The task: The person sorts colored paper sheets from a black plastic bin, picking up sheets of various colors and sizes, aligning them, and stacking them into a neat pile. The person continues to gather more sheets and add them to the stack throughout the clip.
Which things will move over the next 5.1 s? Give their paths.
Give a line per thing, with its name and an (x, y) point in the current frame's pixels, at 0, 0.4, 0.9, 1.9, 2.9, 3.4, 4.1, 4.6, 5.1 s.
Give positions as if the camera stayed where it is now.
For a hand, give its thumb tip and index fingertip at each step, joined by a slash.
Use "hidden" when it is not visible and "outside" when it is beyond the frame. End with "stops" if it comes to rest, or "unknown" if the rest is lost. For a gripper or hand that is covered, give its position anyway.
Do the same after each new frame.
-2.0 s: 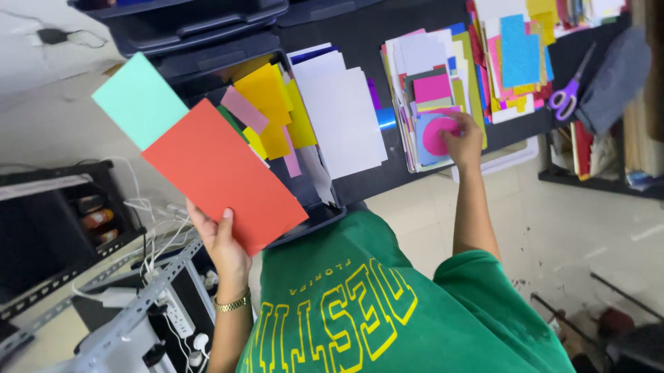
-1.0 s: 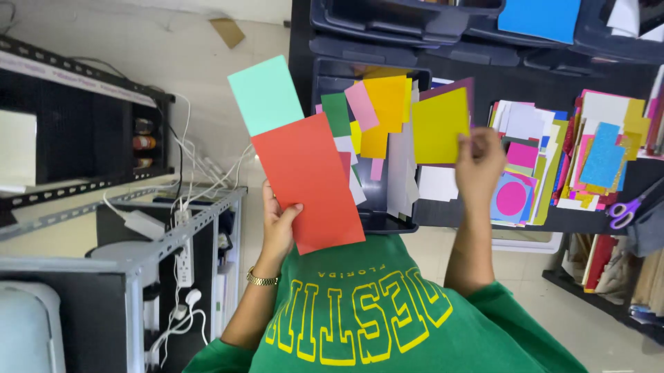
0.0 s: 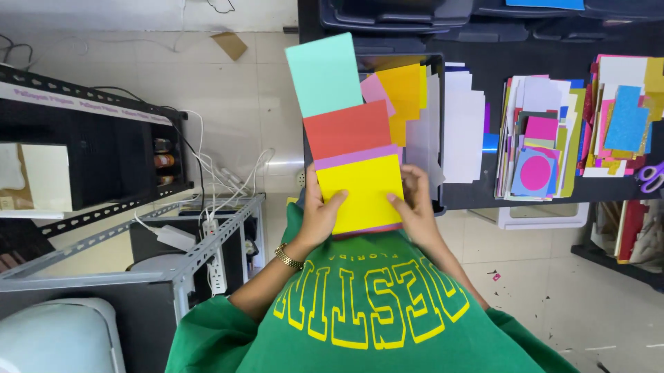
stack of paper with mint green and red sheets: (345, 135) (378, 148) (359, 150) (292, 132) (287, 128) (261, 121) (381, 131) (386, 124) (379, 120)
yellow and purple sheets: (360, 193) (372, 210) (367, 205) (315, 187) (307, 185) (291, 174) (361, 177) (381, 180) (404, 194)
long white sheets: (423, 145) (423, 145) (423, 145) (423, 145) (424, 134) (401, 145) (422, 172) (463, 137) (401, 147)
left hand: (348, 192)/(327, 155) (364, 212)/(355, 177) (354, 215)/(338, 181) (299, 196)/(280, 166) (290, 192)/(271, 161) (272, 184)/(250, 156) (354, 198)/(356, 162) (367, 188)/(360, 156) (378, 204)/(361, 165)
right hand: (387, 194)/(399, 166) (373, 195)/(371, 174) (481, 146)/(480, 136) (393, 169)/(416, 151) (409, 192)/(396, 164) (433, 173)/(399, 165) (451, 149)/(470, 124) (446, 159)/(495, 132) (401, 172)/(421, 150)

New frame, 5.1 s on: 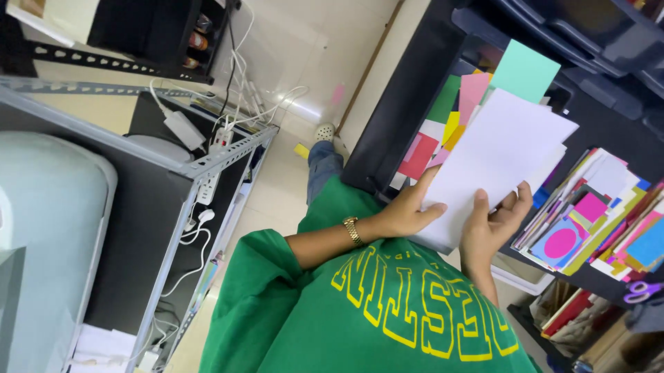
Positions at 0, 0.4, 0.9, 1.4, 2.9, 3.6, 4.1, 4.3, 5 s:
stack of paper with mint green and red sheets: (498, 130) (512, 161) (480, 142) (420, 131) (472, 130) (462, 131) (388, 84) (384, 102) (384, 90)
yellow and purple sheets: (472, 211) (489, 234) (489, 221) (440, 199) hidden (470, 209) (424, 160) (418, 163) (423, 148)
long white sheets: (493, 166) (493, 183) (477, 160) (420, 141) (473, 136) (480, 109) (398, 46) (386, 57) (389, 40)
short white and red sheets: hidden hidden hidden (526, 159) (528, 208) (442, 188) (387, 148) (381, 153) (385, 145)
orange notched sheet: (515, 109) (515, 109) (515, 109) (515, 109) (515, 109) (515, 109) (515, 109) (503, 110) (551, 142)
left hand: (447, 210)/(449, 164) (443, 216)/(448, 182) (438, 208)/(439, 168) (399, 193)/(389, 155) (428, 178)/(435, 135) (426, 196)/(418, 149) (377, 160)/(351, 111) (371, 165)/(344, 121) (368, 148)/(348, 107)
right hand: (483, 191)/(521, 181) (526, 155)/(580, 114) (538, 198)/(580, 183) (475, 188)/(485, 178) (555, 205)/(576, 175) (562, 184)/(599, 166) (458, 189)/(470, 167) (470, 150)/(495, 140) (542, 145)/(552, 143)

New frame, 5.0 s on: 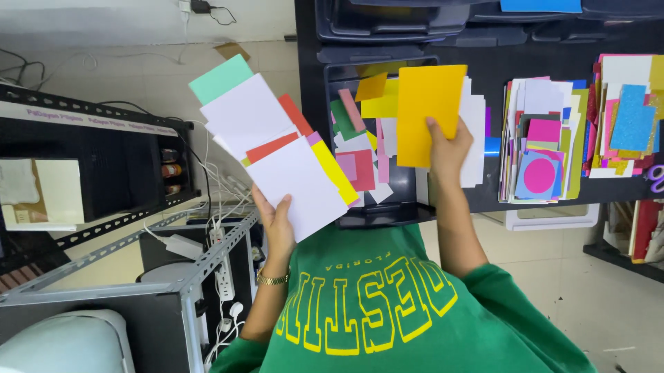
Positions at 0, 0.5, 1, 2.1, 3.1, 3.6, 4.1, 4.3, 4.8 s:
stack of paper with mint green and red sheets: (275, 147) (343, 123) (369, 149) (372, 152) (367, 156) (289, 166) (252, 181) (263, 168) (311, 151)
yellow and purple sheets: (334, 171) (373, 193) (416, 217) hidden (410, 195) (359, 193) (323, 185) (333, 175) (354, 185)
long white sheets: (249, 116) (332, 98) (361, 119) (366, 124) (360, 125) (262, 142) (219, 162) (231, 145) (295, 124)
short white and red sheets: (297, 186) (337, 174) (400, 229) (398, 239) (393, 174) (321, 171) (278, 175) (289, 162) (344, 158)
orange notched sheet: (428, 112) (378, 167) (379, 199) (376, 202) (377, 206) (320, 212) (281, 217) (290, 205) (310, 174)
small yellow and orange sheets: (379, 97) (379, 97) (379, 97) (379, 97) (379, 97) (382, 96) (373, 85) (385, 81) (341, 213)
left hand: (288, 195)/(257, 174) (349, 180)/(335, 154) (360, 206)/(344, 175) (362, 207)/(349, 176) (357, 205)/(347, 181) (317, 216)/(288, 199) (288, 217)/(255, 208) (295, 206)/(262, 194) (329, 199)/(305, 178)
right hand: (427, 117)/(435, 110) (384, 172)/(410, 146) (391, 171)/(392, 138) (373, 195)/(375, 165) (386, 205)/(395, 181) (376, 127)/(378, 90) (392, 91)/(392, 79) (409, 82)/(405, 76) (369, 203)/(374, 179)

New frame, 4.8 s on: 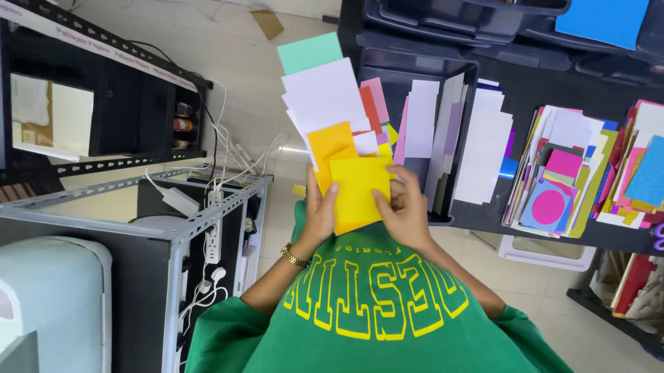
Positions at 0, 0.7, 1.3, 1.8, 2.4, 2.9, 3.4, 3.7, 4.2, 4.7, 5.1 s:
stack of paper with mint green and red sheets: (334, 130) (351, 141) (304, 136) (291, 117) (303, 116) (307, 120) (292, 124) (294, 123) (430, 131) (603, 185) (662, 178)
yellow and purple sheets: (368, 172) (394, 192) (356, 178) (344, 167) (349, 169) (354, 170) (344, 163) (344, 161) (450, 193) (611, 233) (652, 227)
long white sheets: (324, 98) (342, 109) (290, 103) (280, 81) (297, 82) (298, 84) (279, 84) (281, 82) (439, 105) (620, 160) outside
short white and red sheets: (365, 143) (375, 157) (331, 145) (319, 132) (331, 129) (333, 133) (318, 129) (319, 128) (444, 166) (612, 207) outside
orange notched sheet: (332, 148) (344, 157) (298, 149) (285, 132) (297, 129) (301, 131) (287, 129) (287, 127) (414, 151) (587, 190) (647, 179)
small yellow and orange sheets: (360, 190) (354, 203) (312, 191) (298, 179) (293, 179) (307, 179) (304, 175) (303, 174) (418, 197) (594, 229) (641, 215)
lavender square sheet: (453, 126) (453, 126) (416, 120) (414, 117) (340, 172) (314, 181) (305, 178) (304, 176) (406, 198) (570, 225) (619, 212)
olive green paper strip: hidden hidden hidden hidden hidden hidden hidden (429, 129) (431, 142) (432, 154) (432, 154)
paper pile topped by blue card with pink circle: (562, 172) (562, 172) (562, 172) (562, 172) (562, 172) (562, 172) (562, 172) (562, 172) (562, 172) (562, 172) (593, 172)
left hand: (341, 181)/(321, 155) (350, 196)/(328, 162) (308, 188)/(286, 159) (292, 173)/(273, 143) (291, 164)/(286, 138) (310, 174)/(294, 143) (301, 170)/(282, 142) (302, 167)/(282, 139) (399, 188)/(399, 159) (538, 232)/(547, 199) (557, 219)/(569, 191)
right hand: (380, 194)/(390, 171) (400, 187)/(409, 146) (420, 147)/(421, 136) (400, 135)/(429, 114) (352, 181)/(358, 174) (356, 172)/(371, 154) (419, 132)/(444, 106) (391, 139)/(407, 127) (419, 195)/(437, 170) (581, 227)/(600, 214) (629, 213)/(648, 204)

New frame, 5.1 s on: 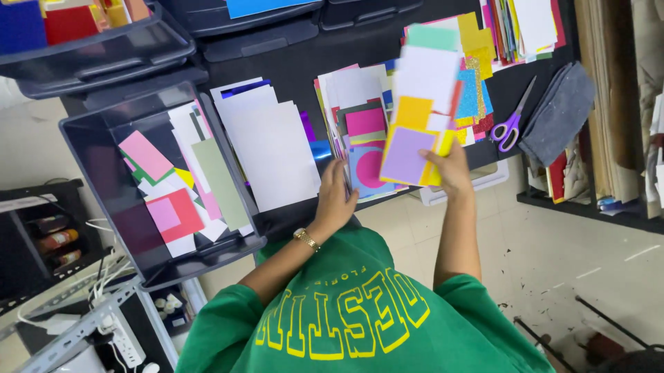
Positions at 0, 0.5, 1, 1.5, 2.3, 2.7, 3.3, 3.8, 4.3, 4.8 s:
stack of paper with mint green and red sheets: (423, 106) (465, 72) (425, 92) (401, 113) (373, 122) hidden hidden hidden hidden hidden
yellow and purple sheets: (440, 155) (462, 124) (436, 139) (419, 155) hidden hidden hidden hidden hidden hidden
long white sheets: (425, 75) (480, 46) (426, 69) (402, 87) hidden hidden hidden hidden hidden hidden
short white and red sheets: (437, 122) (467, 96) (433, 111) (411, 124) hidden hidden hidden hidden hidden hidden
orange notched sheet: (413, 113) (448, 79) (412, 102) (399, 118) hidden hidden hidden hidden hidden hidden
small yellow and orange sheets: (411, 155) (429, 117) (415, 138) hidden hidden hidden hidden hidden hidden hidden
lavender square sheet: (408, 155) (427, 114) (413, 138) hidden hidden hidden hidden hidden hidden hidden
olive green paper strip: (220, 184) (220, 184) (220, 184) (220, 184) (220, 184) (220, 184) (220, 184) (220, 184) (217, 166) hidden
bunch of white and lavender paper strips: (190, 140) (190, 140) (190, 140) (190, 140) (190, 140) (190, 140) (190, 140) (190, 140) (184, 139) (165, 165)
left hand: (356, 190)/(347, 160) (394, 152)/(389, 120) (394, 150)/(386, 119) (387, 152)/(381, 121) (370, 157)/(343, 135) (335, 164)/(293, 133) (129, 260)/(77, 237) outside outside (100, 240)/(68, 214)
right hand: (414, 153)/(430, 134) (435, 116)/(458, 105) (415, 134)/(428, 121) (411, 136)/(413, 124) (411, 134)/(394, 122) (430, 137)/(432, 118) (211, 190)/(200, 190) (173, 223)/(165, 191) (188, 178)/(195, 152) (175, 193)/(179, 167)

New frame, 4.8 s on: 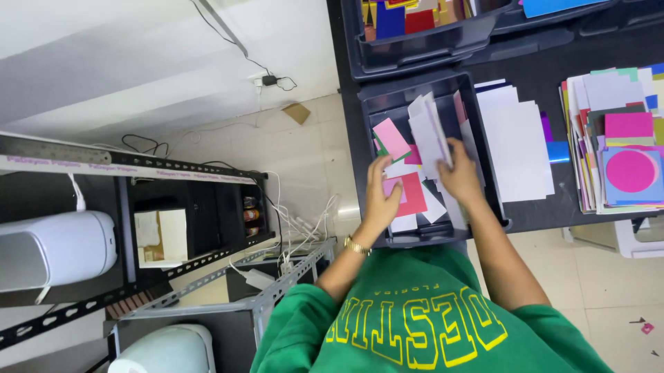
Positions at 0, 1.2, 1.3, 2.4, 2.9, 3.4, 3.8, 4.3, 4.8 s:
olive green paper strip: hidden (494, 143) (495, 150) (349, 189) (353, 184) (348, 187) (348, 188) (347, 183) (342, 189)
bunch of white and lavender paper strips: (432, 140) (459, 136) (449, 138) (439, 150) (439, 145) (438, 148) (432, 149) (489, 122) (457, 142)
left hand: (398, 185)/(391, 157) (403, 195)/(407, 177) (407, 192)/(412, 176) (355, 189)/(331, 172) (351, 185)/(338, 173) (345, 188)/(334, 175) (344, 190)/(332, 177) (343, 186)/(331, 174) (338, 192)/(324, 179)
right hand: (440, 163)/(446, 142) (507, 164)/(517, 172) (508, 161)/(515, 168) (431, 135)/(434, 131) (431, 153)/(442, 140) (426, 135)/(446, 105) (430, 126)/(455, 96) (501, 114)/(513, 98) (468, 130)/(460, 132)

